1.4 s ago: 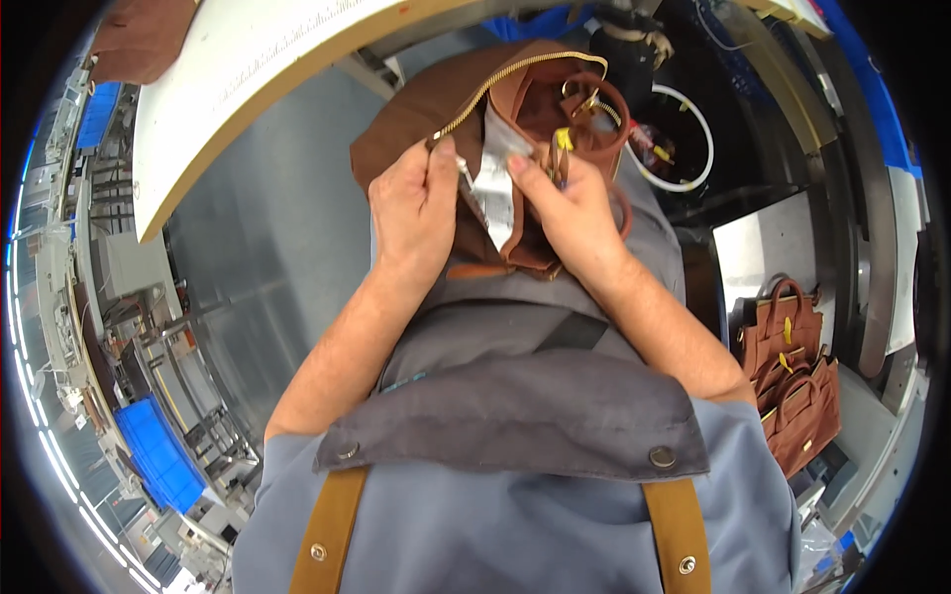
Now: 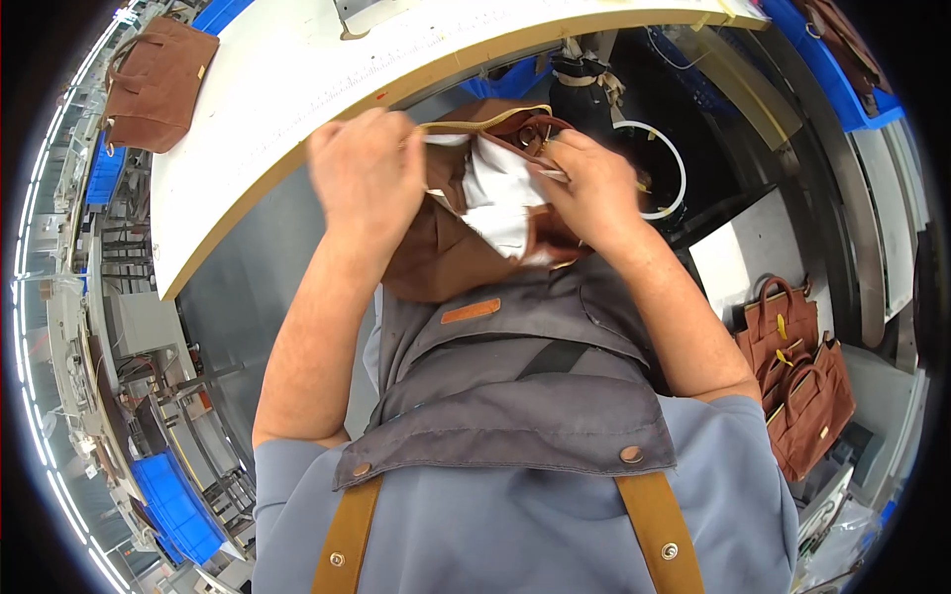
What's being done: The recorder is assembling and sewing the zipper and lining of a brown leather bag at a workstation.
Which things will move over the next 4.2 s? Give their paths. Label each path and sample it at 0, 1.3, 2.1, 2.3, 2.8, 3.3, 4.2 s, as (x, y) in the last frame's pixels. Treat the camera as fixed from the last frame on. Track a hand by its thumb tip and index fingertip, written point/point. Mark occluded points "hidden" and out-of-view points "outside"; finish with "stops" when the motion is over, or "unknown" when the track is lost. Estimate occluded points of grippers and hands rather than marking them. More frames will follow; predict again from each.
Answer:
brown bag with gold zipper and white lining: (483, 193) (552, 191) (541, 188) (539, 188) (548, 177) (541, 185) (566, 183)
small metal thread snips: (550, 174) (546, 281) (572, 240) (566, 224) (572, 202) (579, 216) (635, 132)
left hand: (418, 133)/(404, 142) (525, 226)/(544, 176) (518, 247)/(512, 225) (519, 222)/(524, 204) (534, 187)/(541, 174) (494, 146)/(477, 146) (572, 66)/(569, 61)
right hand: (540, 176)/(549, 168) (508, 269)/(516, 259) (529, 256)/(541, 224) (524, 237)/(535, 201) (546, 205)/(551, 200) (589, 211)/(587, 203) (605, 124)/(599, 103)

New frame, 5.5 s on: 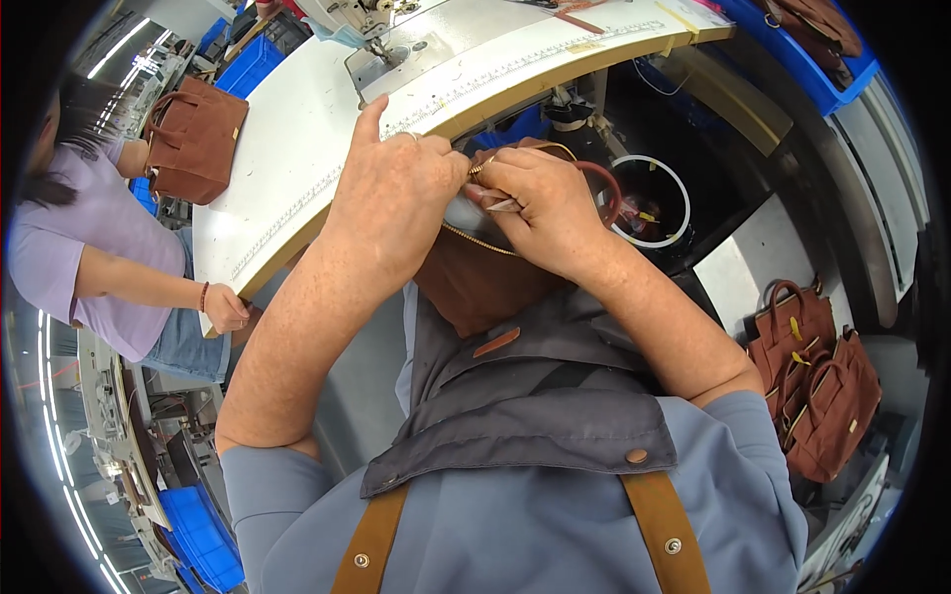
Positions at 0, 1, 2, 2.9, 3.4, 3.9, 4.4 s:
small metal thread snips: (505, 205) (522, 206) (532, 201) (537, 217) (539, 216) (542, 225) (542, 235)
left hand: (438, 177)/(449, 171) (472, 200)/(465, 193) (481, 205)/(475, 204) (478, 208)/(476, 212) (479, 208)/(480, 205) (478, 219)/(473, 212) (473, 217)/(482, 206)
right hand: (480, 201)/(479, 187) (478, 212)/(482, 210) (492, 203)/(486, 218) (487, 219)/(489, 232) (493, 221)/(489, 230) (497, 228)/(491, 235) (496, 238)/(490, 239)

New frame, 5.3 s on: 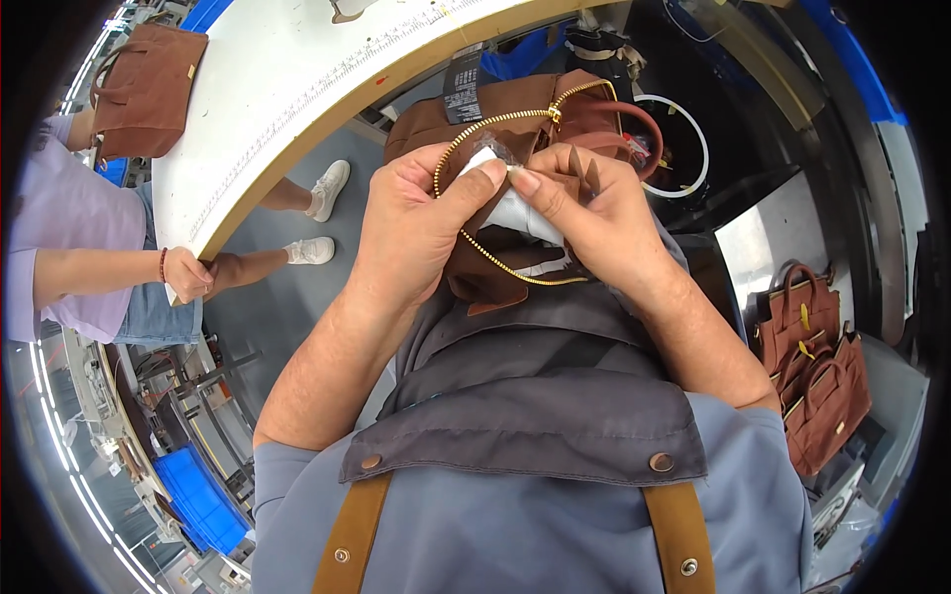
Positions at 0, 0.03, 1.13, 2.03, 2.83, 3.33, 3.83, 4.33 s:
small metal thread snips: (584, 175) (586, 175) (566, 206) (551, 219) (540, 195) (531, 185) (523, 182) (522, 180)
left hand: (495, 162)/(505, 157) (494, 161)/(505, 155) (474, 170)/(487, 155) (489, 158)/(496, 148) (469, 207)/(450, 201) (462, 193)/(443, 185) (465, 198)/(452, 192) (453, 182)/(447, 180)
right hand: (516, 179)/(519, 191) (518, 179)/(518, 187) (515, 202)/(510, 205) (504, 209)/(501, 203) (493, 202)/(494, 223) (482, 197)/(484, 214) stops

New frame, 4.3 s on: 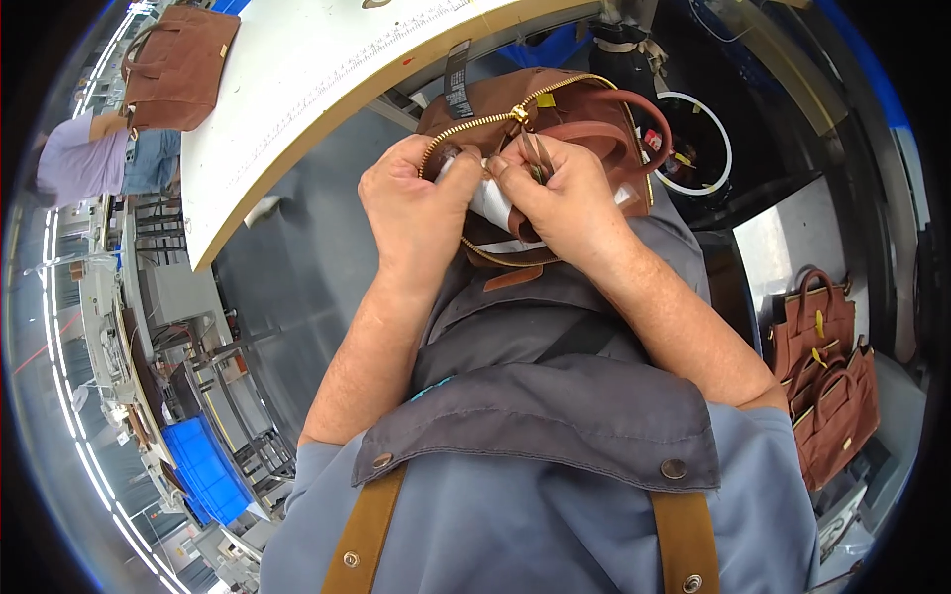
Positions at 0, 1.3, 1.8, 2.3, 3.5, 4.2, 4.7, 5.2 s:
brown bag with gold zipper and white lining: (532, 156) (525, 160) (520, 160) (487, 114) (512, 152) (515, 150) (507, 150) (505, 158)
small metal thread snips: (536, 159) (549, 187) (568, 163) (643, 119) (600, 195) (595, 203) (581, 209) (569, 214)
left hand: (470, 157)/(465, 156) (484, 169)/(470, 178) (502, 173)/(470, 176) (570, 135)/(546, 137) (507, 195)/(514, 215) (524, 190)/(508, 224) (516, 196)/(475, 226) (509, 203)/(472, 220)
right hand: (495, 169)/(505, 188) (501, 196)/(502, 205) (530, 177)/(535, 182) (588, 126)/(604, 128) (534, 196)/(537, 207) (541, 206)/(541, 211) (534, 200)/(525, 206) (526, 223)/(524, 221)

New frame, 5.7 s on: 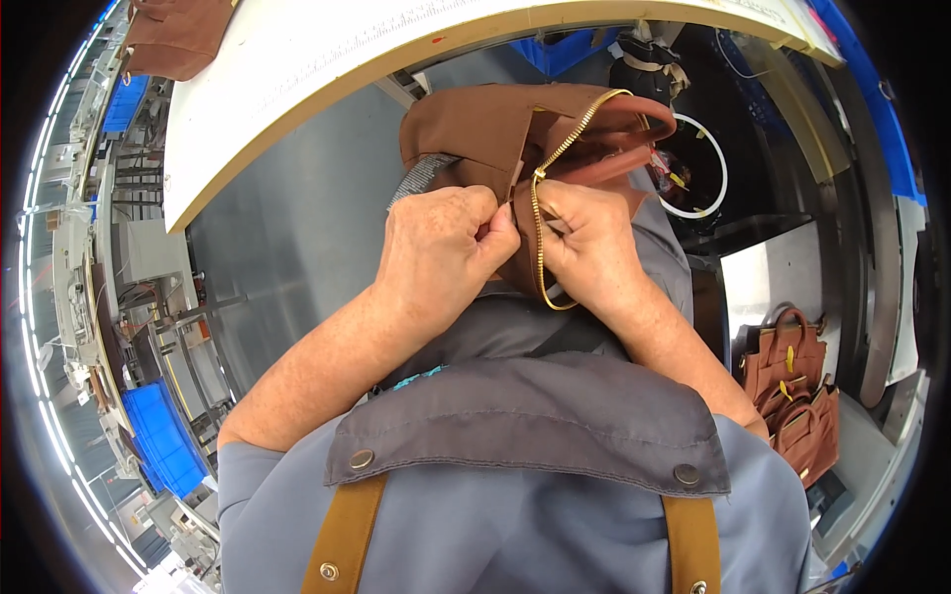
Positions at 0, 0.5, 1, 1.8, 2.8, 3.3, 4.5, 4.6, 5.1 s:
brown bag with gold zipper and white lining: (523, 166) (522, 163) (528, 157) (557, 166) (530, 153) (501, 152) (546, 136) (557, 137) (561, 159)
small metal thread snips: (554, 220) (545, 201) (570, 210) (610, 211) (586, 204) (532, 202) (431, 190) (435, 198) (557, 248)
left hand: (502, 213)/(479, 230) (496, 219)/(473, 230) (470, 190)/(454, 209) (531, 214)/(547, 206) (509, 209)/(505, 192) (460, 196)/(456, 192) (422, 193)/(432, 186) (427, 205)/(437, 199) (434, 220)/(444, 191)
right hand: (523, 225)/(538, 223) (523, 219)/(538, 214) (550, 209)/(555, 210) (573, 216)/(566, 211) (549, 207)/(557, 195) (496, 211)/(491, 182) (448, 186)/(452, 183) (449, 191)/(452, 184) (555, 229)/(562, 220)

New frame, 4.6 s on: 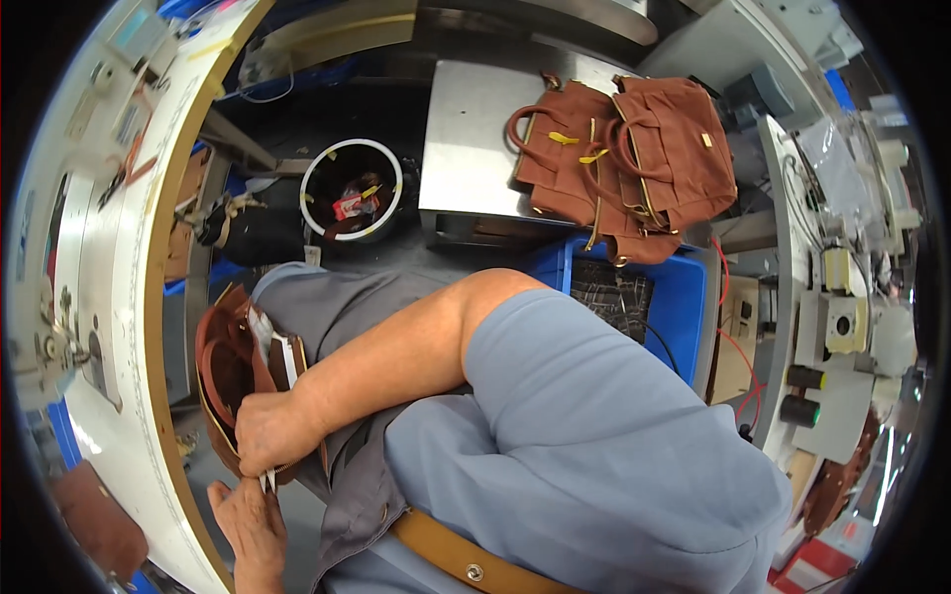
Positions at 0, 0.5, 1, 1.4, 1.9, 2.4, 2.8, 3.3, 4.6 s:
brown bag with gold zipper and white lining: (247, 371) (250, 397) (253, 432) (251, 429) (250, 438) (257, 426) stops
small metal thread snips: (269, 480) (316, 424) (320, 440) (275, 399) (245, 414) (304, 391) (295, 412) (290, 410) (256, 402)
left hand: (267, 494)/(263, 488) (274, 499)/(254, 488) (246, 455)/(223, 446) (228, 459)/(225, 452) (224, 454)/(225, 454) (226, 466)/(227, 470) (268, 444)/(220, 444) (233, 439)/(232, 435) (235, 440)/(233, 434)
right hand: (267, 468)/(263, 463) (303, 418)/(295, 413) (314, 454)/(299, 437) (261, 412)/(241, 396) (244, 429)/(231, 426) (301, 392)/(288, 400) (291, 423)/(278, 420) (286, 429)/(281, 420) (248, 418)/(252, 406)

